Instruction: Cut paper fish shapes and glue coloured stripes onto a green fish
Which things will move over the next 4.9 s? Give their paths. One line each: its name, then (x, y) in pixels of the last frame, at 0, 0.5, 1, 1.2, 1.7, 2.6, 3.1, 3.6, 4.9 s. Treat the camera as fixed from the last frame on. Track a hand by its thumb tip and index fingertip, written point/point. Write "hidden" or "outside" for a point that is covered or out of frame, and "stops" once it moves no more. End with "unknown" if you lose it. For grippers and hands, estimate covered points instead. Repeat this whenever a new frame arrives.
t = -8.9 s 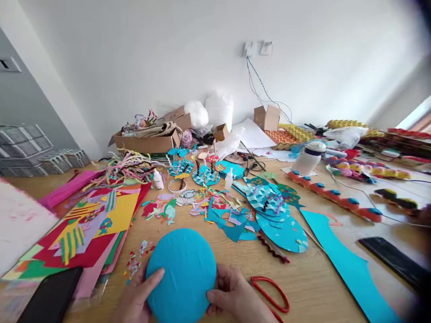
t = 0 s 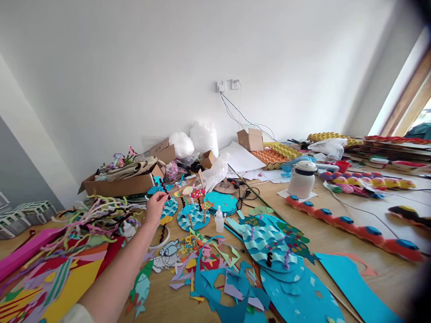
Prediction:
blue spotted paper fish on a dark pipe-cleaner stem: (160, 188) (156, 204) (188, 298) (173, 304) (146, 313) outside outside outside outside
left hand: (168, 194)/(168, 192) (167, 226)/(165, 226) outside outside outside outside outside outside outside

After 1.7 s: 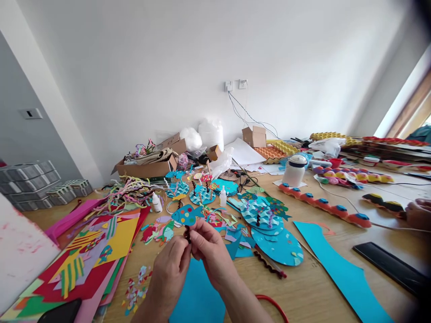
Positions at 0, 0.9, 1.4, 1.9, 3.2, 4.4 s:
blue spotted paper fish on a dark pipe-cleaner stem: (188, 218) (185, 232) (185, 263) (182, 271) (193, 273) (183, 265)
left hand: (188, 245)/(193, 251) (181, 234)/(182, 228) (169, 259)/(175, 244) (173, 264)/(180, 258) (188, 307)/(195, 288) (192, 275)/(191, 278)
right hand: (190, 230)/(192, 233) (185, 244)/(188, 248) (195, 245)/(188, 247) (193, 257)/(185, 258) (198, 303)/(202, 304) (192, 292)/(196, 297)

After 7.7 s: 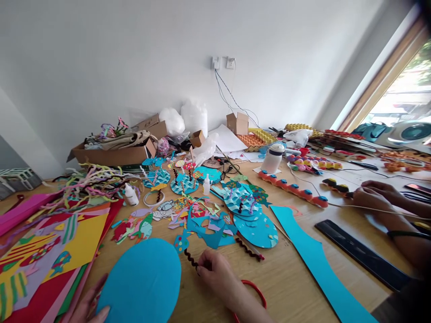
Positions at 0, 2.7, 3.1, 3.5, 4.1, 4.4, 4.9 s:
blue spotted paper fish on a dark pipe-cleaner stem: (182, 243) (176, 256) (176, 256) (176, 256) (175, 255) (170, 247) (141, 249)

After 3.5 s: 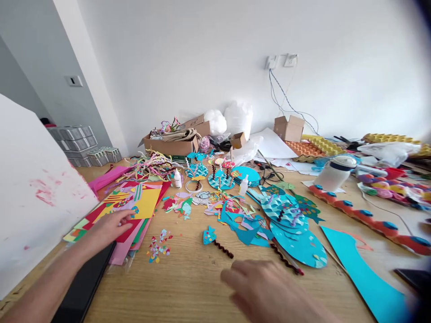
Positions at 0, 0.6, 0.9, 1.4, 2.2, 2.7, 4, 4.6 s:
blue spotted paper fish on a dark pipe-cleaner stem: (210, 237) (210, 236) (206, 227) (186, 219) (187, 210) (180, 207) (177, 202) (189, 209)
left hand: (132, 224)/(136, 217) (199, 246)/(206, 240) (198, 246)/(200, 242) (194, 231)/(193, 232) (186, 226)/(185, 229) (173, 219)/(173, 223) (175, 214)/(173, 215) (187, 222)/(187, 225)
right hand: (239, 283)/(233, 283) (230, 251)/(225, 250) (223, 242)/(218, 244) (196, 237)/(195, 240) (209, 255)/(204, 258) (207, 253)/(205, 262) (202, 266)/(200, 271) (202, 267)/(200, 271)

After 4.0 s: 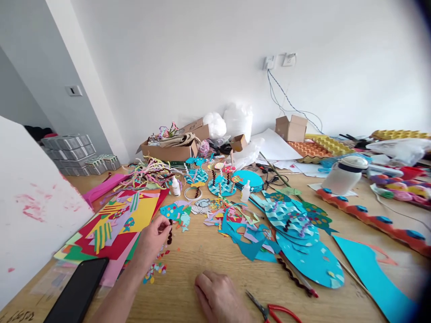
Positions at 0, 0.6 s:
blue spotted paper fish on a dark pipe-cleaner stem: (173, 214) (186, 220)
left hand: (171, 227)/(168, 229) (183, 237)/(184, 240)

